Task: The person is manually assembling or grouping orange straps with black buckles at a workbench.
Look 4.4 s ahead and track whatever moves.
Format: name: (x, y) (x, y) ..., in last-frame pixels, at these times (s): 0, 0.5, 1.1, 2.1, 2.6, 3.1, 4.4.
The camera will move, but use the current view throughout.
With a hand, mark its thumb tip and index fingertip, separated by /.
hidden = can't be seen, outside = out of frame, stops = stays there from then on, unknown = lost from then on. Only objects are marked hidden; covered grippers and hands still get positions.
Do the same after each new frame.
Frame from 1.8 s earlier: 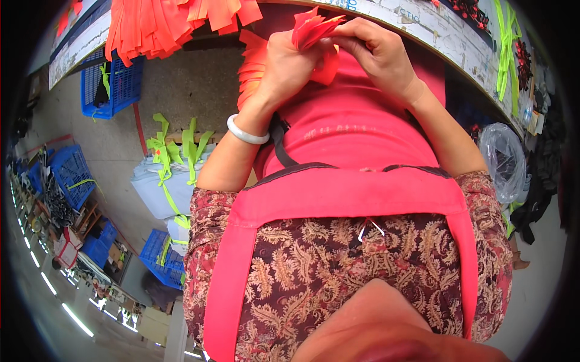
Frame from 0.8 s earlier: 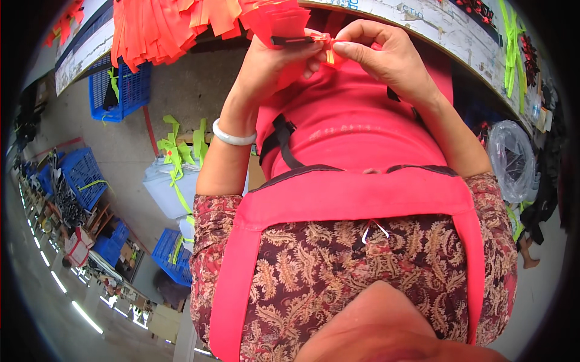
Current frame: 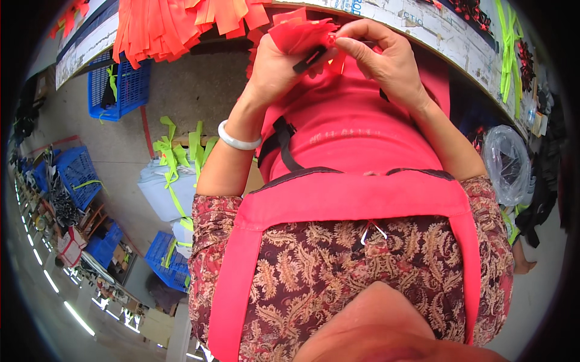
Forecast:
bunch of orange straps: (295, 36) (300, 39) (302, 39) (310, 44) (297, 41) (295, 29) (251, 27)
black buckle with orange tab: (311, 59) (315, 69) (319, 68) (318, 70) (319, 73) (313, 63) hidden
single orange strap: (336, 63) (333, 62) (337, 59) (338, 61) (341, 67) (339, 62) outside
left hand: (330, 48)/(333, 37) (319, 45)/(328, 37) (320, 45)/(329, 38) (326, 46)/(334, 37) (318, 43)/(329, 33) (316, 39)/(328, 35) (290, 30)/(293, 24)
right hand: (343, 45)/(340, 45) (334, 51)/(334, 39) (332, 47)/(334, 36) (333, 48)/(334, 39) (333, 50)/(332, 40) (332, 45)/(334, 38) outside

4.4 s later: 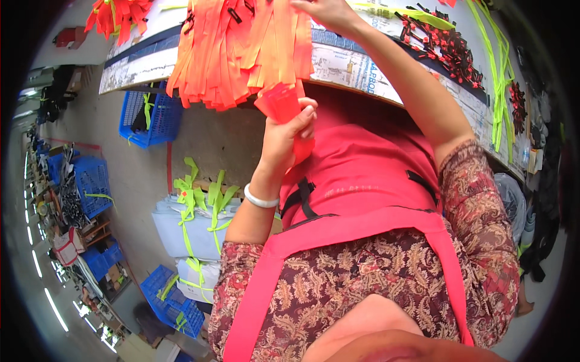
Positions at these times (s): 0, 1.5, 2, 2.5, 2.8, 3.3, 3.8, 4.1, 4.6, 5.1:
bunch of orange straps: (282, 104) (310, 111) (323, 125) (341, 137) (312, 108) (316, 109) (320, 111) (323, 116) (315, 112) (299, 102)
handful of black buckles: hidden (358, 122) (371, 151) (367, 145) (365, 142) (366, 136) (367, 137) (364, 140) (366, 144) (366, 137)
black buckle with orange tab: hidden hidden hidden hidden hidden hidden (341, 111) (341, 118) (339, 120) (332, 127)
left hand: (308, 109)/(311, 104) (334, 123)/(333, 122) (333, 124)/(328, 123) (343, 130)/(343, 123) (330, 116)/(333, 119) (335, 119)/(338, 119) (338, 120)/(341, 115) (339, 124)/(343, 121) (333, 120)/(335, 118) (324, 111)/(325, 107)
right hand: (293, 2)/(295, 0) (339, 123)/(339, 123) (338, 121)/(338, 127) (335, 127)/(334, 133) (351, 114)/(341, 119) (356, 106)/(338, 107) (353, 108)/(342, 109) (347, 112)/(342, 116) (346, 121)/(345, 123) (345, 109)/(338, 107)

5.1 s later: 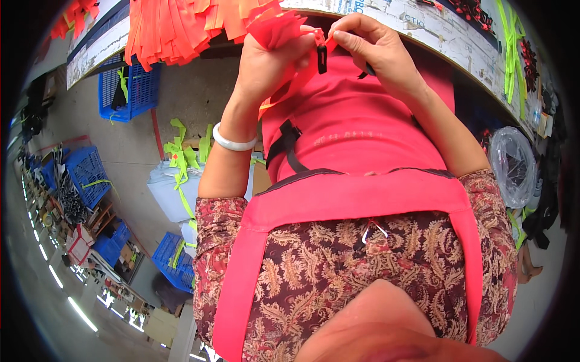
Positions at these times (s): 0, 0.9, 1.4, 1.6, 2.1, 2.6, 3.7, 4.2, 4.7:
bunch of orange straps: (275, 30) (274, 35) (288, 37) (292, 41) (286, 45) (297, 47) (251, 36) (258, 39) (275, 43)
handful of black buckles: (368, 71) (373, 78) (361, 72) (358, 79) (354, 86) hidden (356, 72) hidden hidden
black buckle with orange tab: (322, 58) (320, 70) (333, 61) (334, 62) (333, 66) (331, 69) (328, 33) (299, 60) (321, 61)
left hand: (310, 38)/(311, 34) (312, 45)/(315, 44) (317, 50)/(318, 44) (317, 53)/(320, 46) (320, 57)/(317, 51) (322, 57)/(323, 53) (290, 35)/(290, 31) (297, 34)/(298, 32) (306, 51)/(306, 44)
right hand: (338, 35)/(330, 34) (331, 50)/(334, 53) (331, 42)/(327, 38) (327, 50)/(324, 42) (323, 58)/(325, 47) (323, 56)/(326, 48) (316, 51)/(312, 42) (307, 45)/(308, 41) (321, 41)/(317, 38)

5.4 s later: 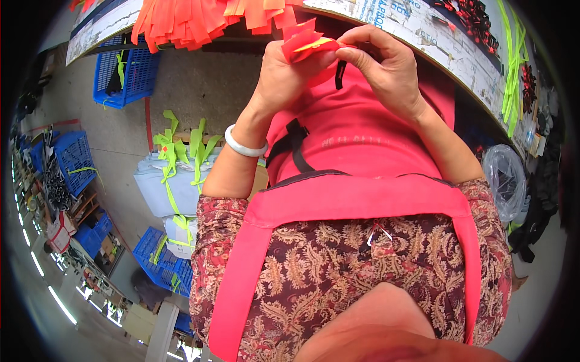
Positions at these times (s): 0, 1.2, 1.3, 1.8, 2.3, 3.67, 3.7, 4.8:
bunch of orange straps: (304, 43) (295, 38) (298, 39) (295, 37) (285, 35) (295, 40) (295, 40) (310, 55)
handful of black buckles: hidden (378, 85) (377, 86) (377, 88) (378, 87) (376, 84) (376, 84) (368, 67)
black buckle with orange tab: (340, 73) (344, 66) (347, 71) (330, 69) (324, 67) (341, 67) (342, 68) (338, 81)
single orange strap: (324, 75) (328, 73) (330, 75) (336, 72) (334, 71) (327, 77) (328, 77) (324, 82)
left hand: (335, 56)/(335, 46) (328, 48)/(331, 43) (328, 51)/(330, 46) (327, 52)/(330, 44) (321, 45)/(325, 42) (328, 55)/(328, 51) (329, 57)/(328, 54) (326, 63)/(331, 59)
right hand: (343, 52)/(341, 46) (349, 46)/(337, 35) (347, 46)/(335, 36) (345, 47)/(333, 35) (343, 50)/(342, 50) (341, 50)/(341, 50) (342, 49)/(341, 50) (337, 64)/(338, 53)

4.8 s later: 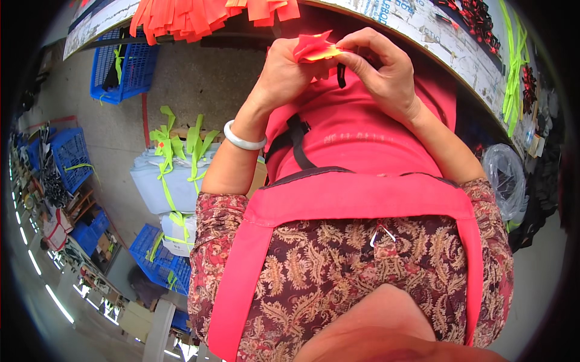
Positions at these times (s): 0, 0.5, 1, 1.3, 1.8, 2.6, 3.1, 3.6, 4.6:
bunch of orange straps: (313, 48) (303, 44) (306, 45) (303, 42) (308, 42) (299, 36) (296, 35) (307, 44) (287, 36)
handful of black buckles: (372, 61) (371, 61) (366, 64) hidden hidden (376, 85) (376, 85) (375, 60) (375, 88)
black buckle with orange tab: (341, 74) (337, 75) (335, 76) (335, 74) (342, 69) (335, 62) (331, 63) (333, 72) (325, 66)
single orange strap: (327, 75) (323, 74) (321, 78) (319, 78) (326, 74) (322, 70) (335, 66) (321, 77) (332, 64)
left hand: (329, 56)/(334, 52) (331, 56)/(334, 51) (330, 58)/(334, 52) (330, 56)/(330, 50) (332, 55)/(334, 47) (329, 46)/(332, 41) (329, 45)/(331, 40) (327, 56)/(332, 52) (327, 46)/(329, 39)
right hand: (341, 56)/(342, 46) (337, 58)/(340, 48) (334, 62)/(335, 51) (336, 54)/(334, 47) (346, 48)/(343, 44) (351, 42)/(341, 29) (346, 42)/(339, 34) (341, 58)/(340, 45) (341, 51)/(338, 48)

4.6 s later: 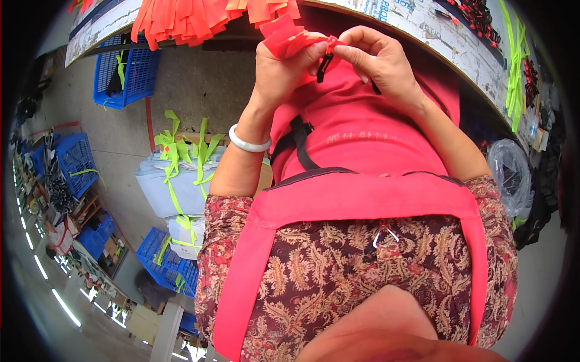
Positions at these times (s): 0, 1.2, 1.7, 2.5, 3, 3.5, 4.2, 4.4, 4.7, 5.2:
bunch of orange straps: (285, 39) (280, 40) (298, 45) (303, 51) (299, 55) (301, 52) (306, 49) (308, 47) (310, 50) (291, 22)
handful of black buckles: (375, 88) (378, 87) (365, 55) (367, 63) (365, 59) (363, 55) (363, 56) (362, 52) (362, 55) hidden
black buckle with orange tab: (324, 67) (321, 71) (336, 77) (336, 76) (334, 75) (335, 72) (331, 71) (332, 71) (330, 73) hidden
single orange strap: (331, 65) (332, 73) (324, 79) (323, 79) (320, 78) (322, 76) (318, 76) (320, 75) (320, 79) (329, 52)
left hand: (325, 47)/(326, 40) (321, 48)/(321, 45) (327, 62)/(327, 54) (331, 60)/(333, 53) (328, 58)/(333, 50) (324, 58)/(328, 59) (327, 55)/(327, 54) (328, 52)/(329, 53) (325, 54)/(328, 55) (329, 33)/(330, 29)
right hand: (338, 51)/(337, 49) (339, 56)/(335, 57) (337, 54)/(334, 45) (336, 64)/(337, 52) (334, 61)/(333, 49) (333, 56)/(332, 47) (333, 56)/(334, 46) (333, 53)/(334, 43) (334, 56)/(334, 48) (317, 80)/(311, 71)

